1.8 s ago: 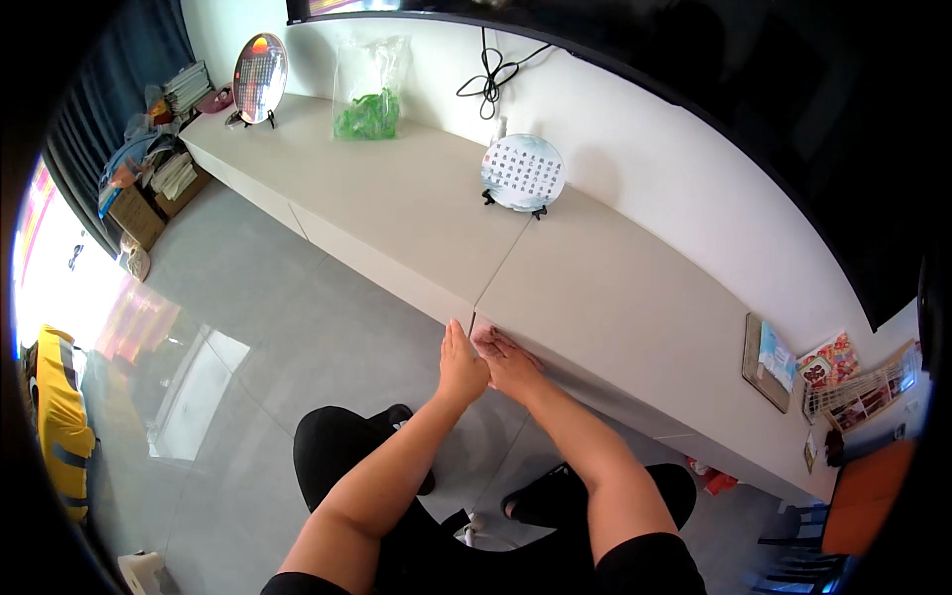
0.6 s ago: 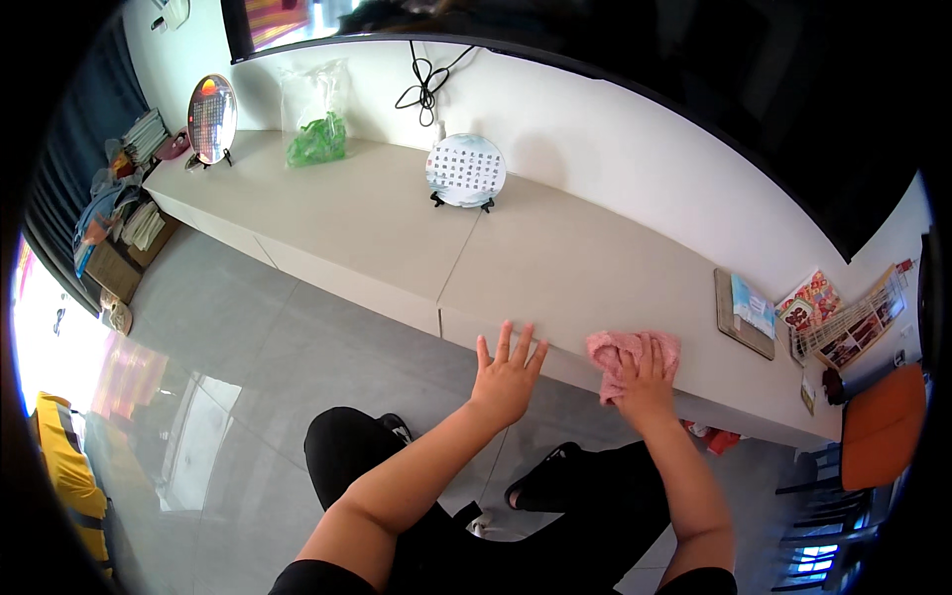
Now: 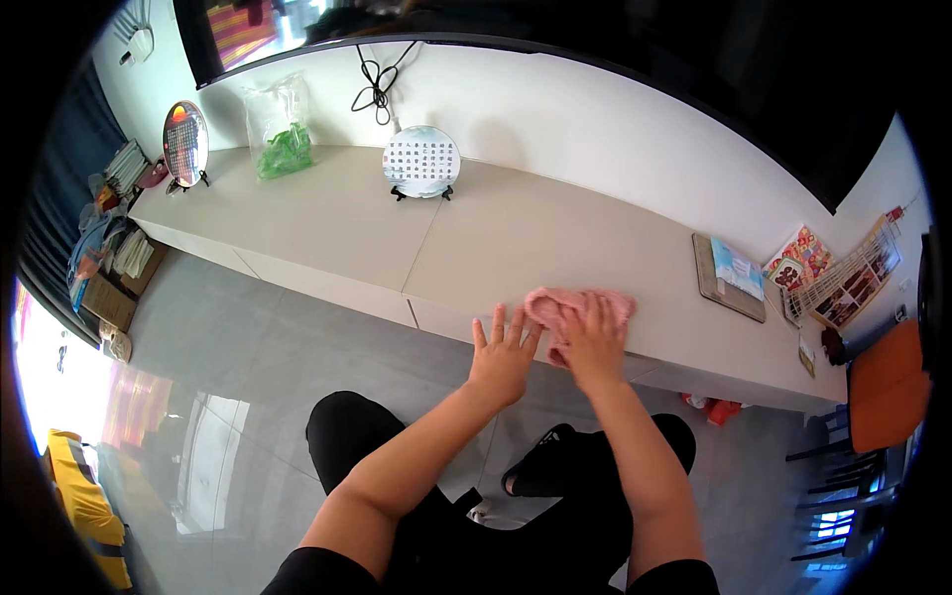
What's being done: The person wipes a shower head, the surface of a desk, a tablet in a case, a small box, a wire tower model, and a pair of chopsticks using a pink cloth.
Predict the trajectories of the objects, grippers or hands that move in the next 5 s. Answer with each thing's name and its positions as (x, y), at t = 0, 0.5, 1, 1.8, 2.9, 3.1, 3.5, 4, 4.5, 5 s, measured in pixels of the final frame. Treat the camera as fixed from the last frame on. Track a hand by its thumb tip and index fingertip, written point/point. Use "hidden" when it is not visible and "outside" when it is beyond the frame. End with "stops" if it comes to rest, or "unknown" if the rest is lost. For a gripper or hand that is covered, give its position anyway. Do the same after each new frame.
pink cloth: (576, 314) (581, 320) (507, 298) (499, 279) (535, 195) (514, 211) (510, 282) (497, 235) (535, 311) (424, 258)
left hand: (514, 364)/(532, 323) (538, 366)/(544, 329) (492, 353)/(490, 337) (475, 303)/(464, 272) (480, 308)/(471, 280) (479, 308)/(469, 281) (471, 304)/(459, 284) (468, 301)/(450, 267) (481, 326)/(467, 293) (411, 308)/(394, 270)
right hand: (562, 343)/(571, 304) (560, 356)/(574, 316) (500, 330)/(496, 312) (492, 307)/(489, 278) (512, 220)/(518, 202) (500, 245)/(503, 222) (502, 312)/(499, 292) (492, 266)/(486, 247) (532, 341)/(518, 320) (412, 294)/(407, 270)

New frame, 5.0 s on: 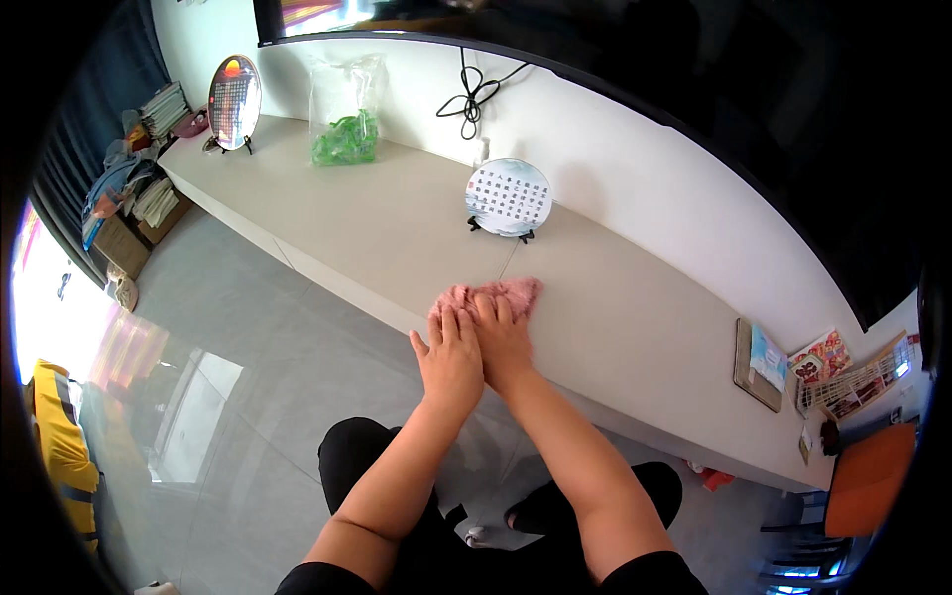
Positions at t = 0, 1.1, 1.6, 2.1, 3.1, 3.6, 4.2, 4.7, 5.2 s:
pink cloth: (488, 300) (615, 336) (672, 334) (732, 421) (633, 387) (672, 404) (674, 399) (717, 397) (723, 419)
left hand: (467, 351)/(457, 309) (536, 393)/(543, 371) (554, 384)/(556, 370) (587, 399)/(587, 359) (581, 433)/(596, 386) (581, 437)/(596, 391) (605, 435)/(614, 390) (631, 439)/(644, 398) (634, 442)/(645, 403)
right hand: (469, 335)/(468, 309) (589, 353)/(595, 330) (646, 339)/(654, 324) (706, 421)/(724, 405) (618, 406)/(617, 385) (657, 416)/(660, 397) (655, 416)/(662, 394) (695, 403)/(708, 384) (703, 421)/(714, 405)

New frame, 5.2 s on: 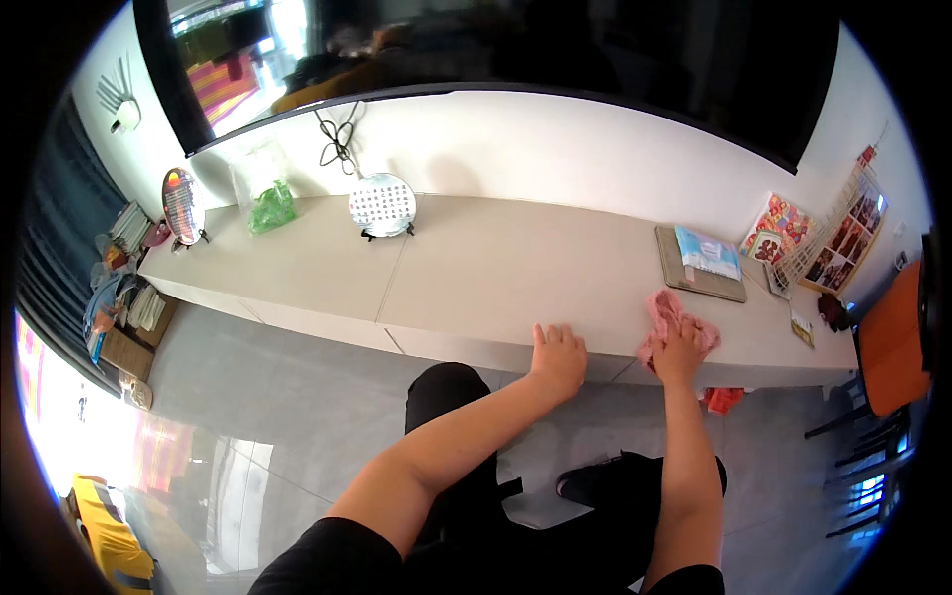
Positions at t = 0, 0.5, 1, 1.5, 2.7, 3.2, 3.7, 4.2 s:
pink cloth: (674, 327) (718, 331) (620, 247) (574, 283) (693, 326) (664, 314) (660, 326) (577, 274)
tablet in a gray-brown case: (698, 266) (698, 266) (698, 266) (698, 266) (655, 272) (609, 279) stops
blue pack of wet wipes: (708, 253) (708, 253) (708, 253) (708, 253) (708, 253) (614, 261) (527, 232) (513, 231)
left hand: (576, 377)/(573, 336) (592, 380)/(593, 332) (589, 355)/(584, 319) (607, 315)/(604, 306) (633, 281)/(608, 271) (597, 269)/(564, 251) (497, 229)/(491, 235) (553, 286)/(545, 269)
right hand: (651, 337)/(658, 317) (692, 336)/(701, 320) (605, 254)/(611, 241) (574, 312)/(566, 290) (688, 319)/(705, 293) (663, 314)/(676, 291) (661, 325)/(674, 303) (588, 280)/(590, 260)

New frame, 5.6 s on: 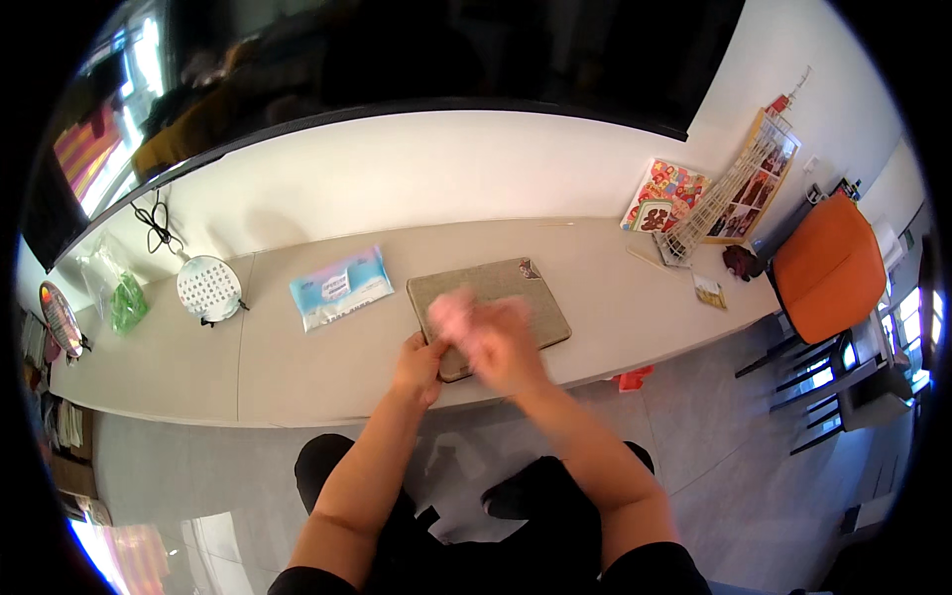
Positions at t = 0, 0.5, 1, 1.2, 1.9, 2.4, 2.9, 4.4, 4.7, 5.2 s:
pink cloth: (473, 321) (577, 247) (513, 298) (507, 341) (540, 376) (542, 376) (529, 315) (533, 280) (475, 477) (450, 358)
tablet in a gray-brown case: (488, 312) (482, 274) (437, 255) (504, 273) (496, 338) (482, 323) (466, 309) (468, 323) stops
left hand: (442, 330)/(447, 324) (439, 335)/(455, 348) (433, 336)/(449, 340) (430, 326)/(456, 338) (481, 424)/(466, 368) (395, 298)/(393, 298) (369, 285)/(377, 288) (398, 337)/(402, 328) (402, 344)/(400, 333) (402, 344)/(398, 330)
right hand: (491, 329)/(488, 310) (583, 247)/(575, 236) (508, 307)/(515, 284) (510, 288)/(512, 269) (547, 329)/(543, 348) (552, 328)/(554, 326) (527, 290)/(527, 286) (523, 305)/(522, 287) (481, 449)/(464, 441) (476, 386)/(472, 369)

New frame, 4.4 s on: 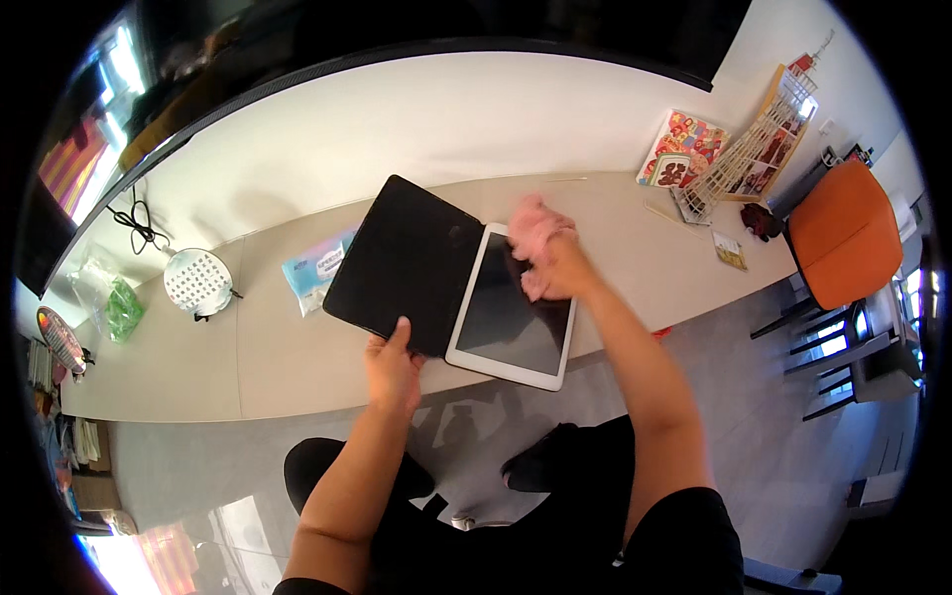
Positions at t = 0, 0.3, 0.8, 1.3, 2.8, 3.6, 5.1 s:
pink cloth: (537, 241) (489, 463) (452, 333) (570, 340) (459, 427) (557, 295) (428, 265)
tablet in a gray-brown case: (469, 293) (464, 292) (463, 288) (461, 291) (459, 289) (456, 298) (342, 310)
left hand: (393, 316)/(397, 305) (399, 322)/(395, 311) (399, 323)/(393, 307) (398, 318)/(393, 304) (415, 326)/(414, 324) (321, 287)/(295, 290) (328, 365)/(290, 307)
right hand: (527, 270)/(526, 250) (493, 433)/(474, 425) (483, 362)/(477, 343) (551, 396)/(551, 360) (465, 374)/(455, 377) (569, 268)/(569, 262) (408, 239)/(411, 246)

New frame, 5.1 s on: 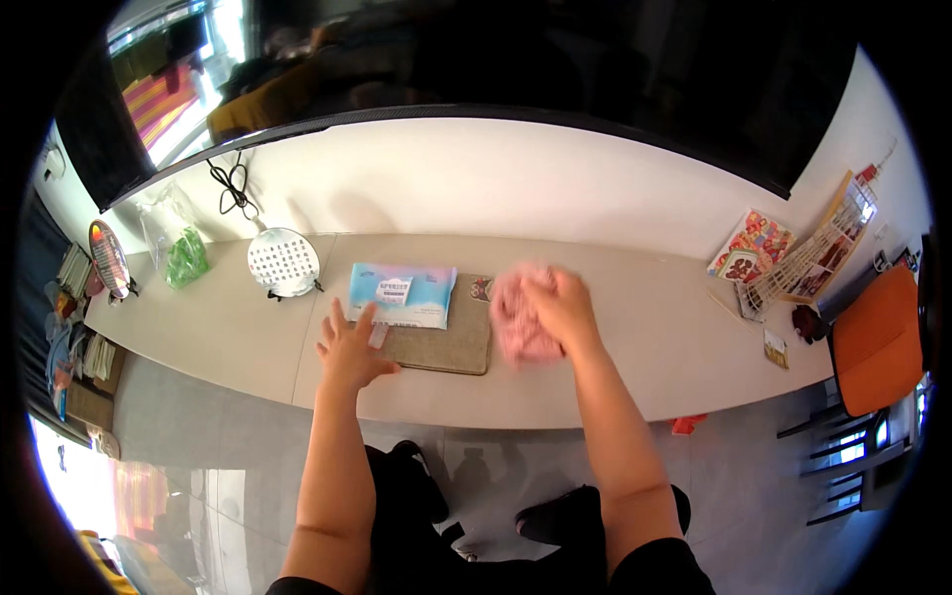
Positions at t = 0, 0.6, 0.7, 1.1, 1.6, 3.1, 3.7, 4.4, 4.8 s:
pink cloth: (524, 312) (566, 279) (593, 301) (659, 324) (612, 359) (574, 313) (530, 279) (687, 346) (613, 426)
tablet in a gray-brown case: (424, 330) (426, 310) (430, 294) (425, 286) stops
blue pack of wet wipes: (402, 295) (411, 280) (411, 269) stops
long cotton swab: (646, 257) (646, 257) (646, 257) (646, 257) (646, 257) (542, 263) (504, 252) (583, 318) (577, 329)
left hand: (397, 378)/(374, 313) (412, 368)/(403, 301) (418, 350)/(407, 293) (529, 355)/(531, 321) (592, 281)/(593, 269) (511, 287)/(512, 286) (480, 283)/(482, 279) (555, 332)/(556, 329) (532, 325)/(530, 308)
right hand: (513, 284)/(512, 291) (569, 283)/(566, 278) (594, 307)/(592, 300) (657, 312)/(658, 303) (626, 373)/(619, 364) (577, 340)/(571, 340) (514, 298)/(506, 295) (676, 363)/(672, 346) (624, 434)/(617, 421)

